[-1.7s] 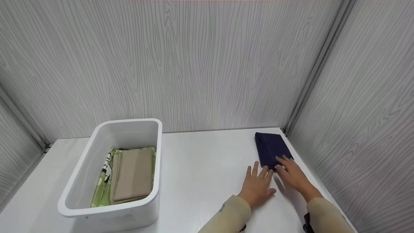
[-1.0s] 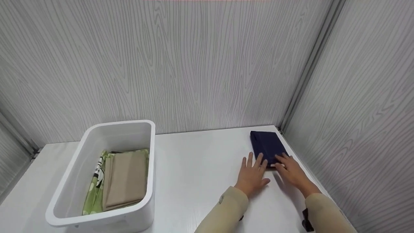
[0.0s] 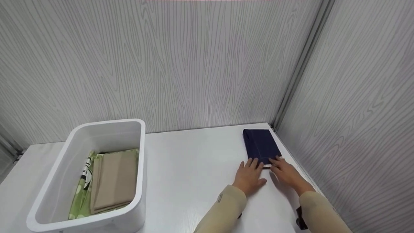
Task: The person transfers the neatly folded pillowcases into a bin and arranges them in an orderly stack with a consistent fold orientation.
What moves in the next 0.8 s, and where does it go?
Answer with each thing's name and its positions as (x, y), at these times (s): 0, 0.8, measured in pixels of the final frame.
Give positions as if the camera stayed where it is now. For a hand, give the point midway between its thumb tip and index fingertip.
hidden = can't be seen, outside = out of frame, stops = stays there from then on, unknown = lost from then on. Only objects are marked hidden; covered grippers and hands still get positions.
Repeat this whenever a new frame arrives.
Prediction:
folded navy blue pillowcase: (261, 147) (250, 152)
left hand: (261, 168) (250, 174)
right hand: (267, 159) (256, 166)

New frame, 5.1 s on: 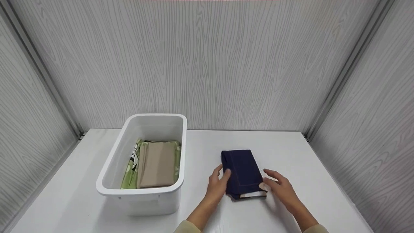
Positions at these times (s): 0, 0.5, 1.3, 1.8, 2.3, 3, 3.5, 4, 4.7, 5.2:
folded navy blue pillowcase: (243, 173) (243, 172) (243, 177) (245, 180) (245, 180) (245, 180) (246, 176) (249, 174) (250, 168) (245, 162)
left hand: (223, 164) (212, 164) (220, 162) (222, 159) (228, 162) (229, 165) (231, 161) (232, 158) (232, 152) (227, 146)
right hand: (261, 171) (267, 165) (262, 165) (260, 164) (256, 168) (257, 172) (260, 168) (262, 165) (263, 161) (260, 155)

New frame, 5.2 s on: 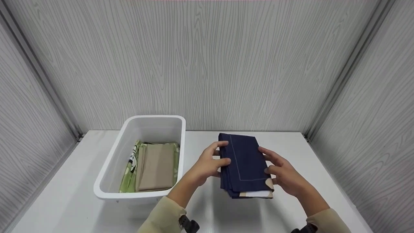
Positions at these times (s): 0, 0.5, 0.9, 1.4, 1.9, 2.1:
folded navy blue pillowcase: (245, 164) (239, 160) (230, 156) (223, 155) (218, 154) (214, 152)
left hand: (226, 149) (219, 143) (210, 139) (205, 139) (200, 137) (197, 136)
right hand: (259, 157) (254, 151) (245, 147) (237, 145) (231, 144) (228, 143)

